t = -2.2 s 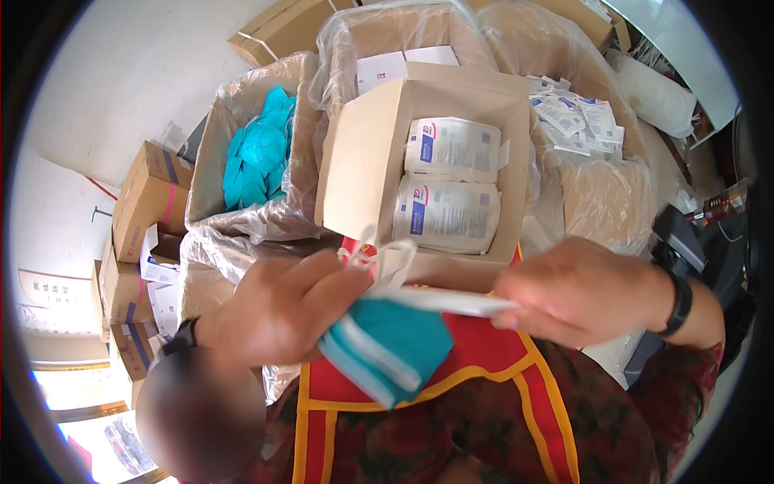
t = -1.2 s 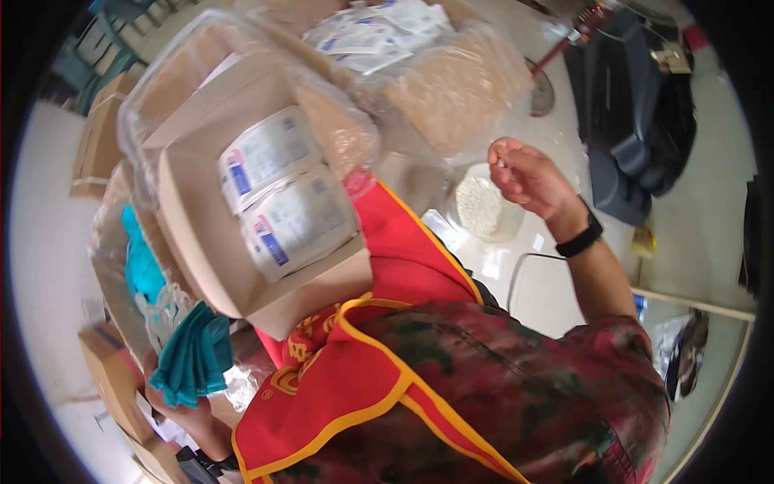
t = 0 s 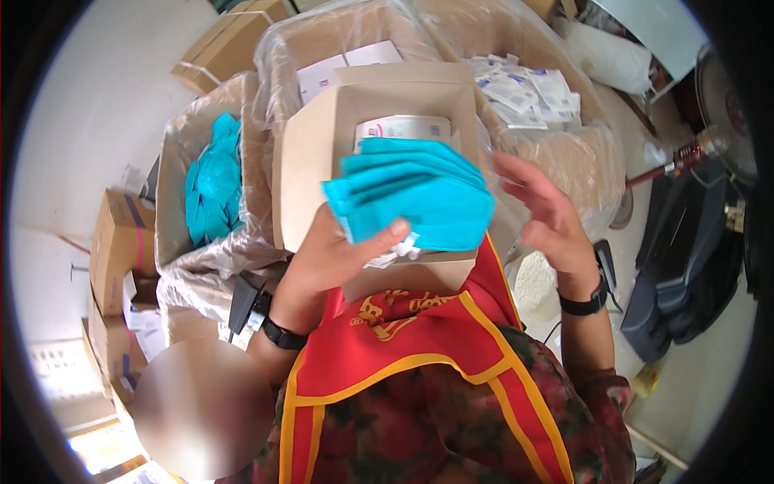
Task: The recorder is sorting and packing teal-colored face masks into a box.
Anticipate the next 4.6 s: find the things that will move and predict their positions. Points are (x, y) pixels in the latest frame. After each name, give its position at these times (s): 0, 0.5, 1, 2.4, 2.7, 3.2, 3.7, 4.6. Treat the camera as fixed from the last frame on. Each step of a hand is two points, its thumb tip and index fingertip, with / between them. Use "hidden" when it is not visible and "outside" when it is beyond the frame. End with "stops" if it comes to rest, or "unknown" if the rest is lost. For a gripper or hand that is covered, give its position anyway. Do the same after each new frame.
stack of teal face masks: (414, 196) (429, 130) (429, 150) (345, 291) (311, 243) (342, 178) (387, 332) (305, 183)
bunch of white elastic straps: (397, 252) (374, 198) (420, 238) (419, 345) (409, 301) (393, 253) (459, 386) (450, 212)
left hand: (408, 225)/(407, 188) (354, 202)/(330, 146) (376, 207)/(422, 169) (306, 319)/(295, 317) (290, 292)/(278, 292) (329, 220)/(322, 204) (363, 378)/(358, 373) (293, 233)/(282, 228)
right hand: (523, 224)/(510, 170) (446, 126)/(428, 109) (439, 122)/(405, 120) (503, 348)/(503, 335) (500, 314)/(494, 295) (404, 286)/(383, 279) (468, 436)/(464, 422) (448, 180)/(424, 183)

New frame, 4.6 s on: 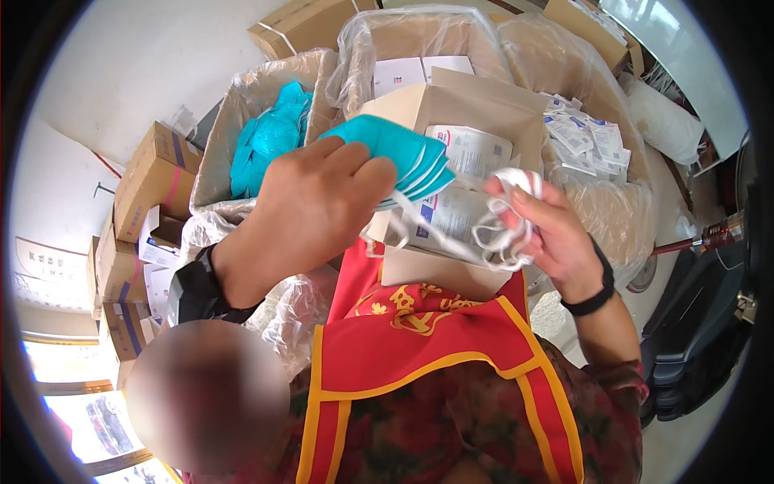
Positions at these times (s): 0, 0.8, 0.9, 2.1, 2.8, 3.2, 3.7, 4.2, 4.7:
stack of teal face masks: (393, 157) (415, 307) (393, 303) (484, 177) (428, 218) (431, 336) (411, 229) (436, 232) (350, 208)
bunch of white elastic straps: (508, 220) (516, 321) (541, 320) (471, 248) (500, 247) (474, 360) (557, 242) (504, 256) (602, 224)
left hand: (365, 201)/(363, 191) (367, 319)/(368, 313) (349, 326)/(349, 320) (459, 174)/(471, 174) (410, 228)/(420, 201) (437, 349)/(474, 310) (371, 257)/(370, 254) (427, 243)/(430, 217) (319, 238)/(323, 220)
right hand: (513, 191)/(490, 190) (514, 347)/(502, 345) (534, 357)/(523, 354) (507, 166)/(478, 160) (500, 273)/(489, 233) (451, 425)/(427, 411) (534, 267)/(510, 239) (460, 282)/(457, 256) (576, 246)/(567, 244)

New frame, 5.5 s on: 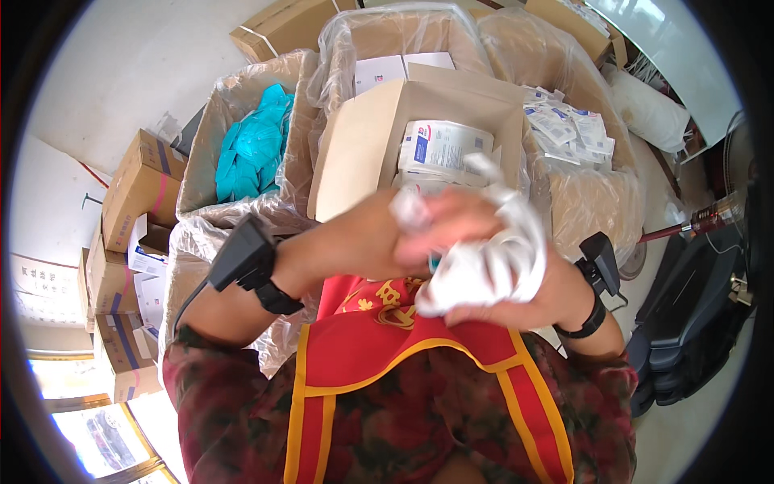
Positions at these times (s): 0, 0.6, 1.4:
stack of teal face masks: (435, 259) (295, 245) (130, 327)
bunch of white elastic straps: (486, 266) (645, 221) hidden
left hand: (442, 262)/(464, 228) (279, 275)/(272, 252) (129, 351)/(105, 327)
right hand: (443, 313)/(431, 283) (642, 258)/(623, 211) (233, 286)/(237, 282)

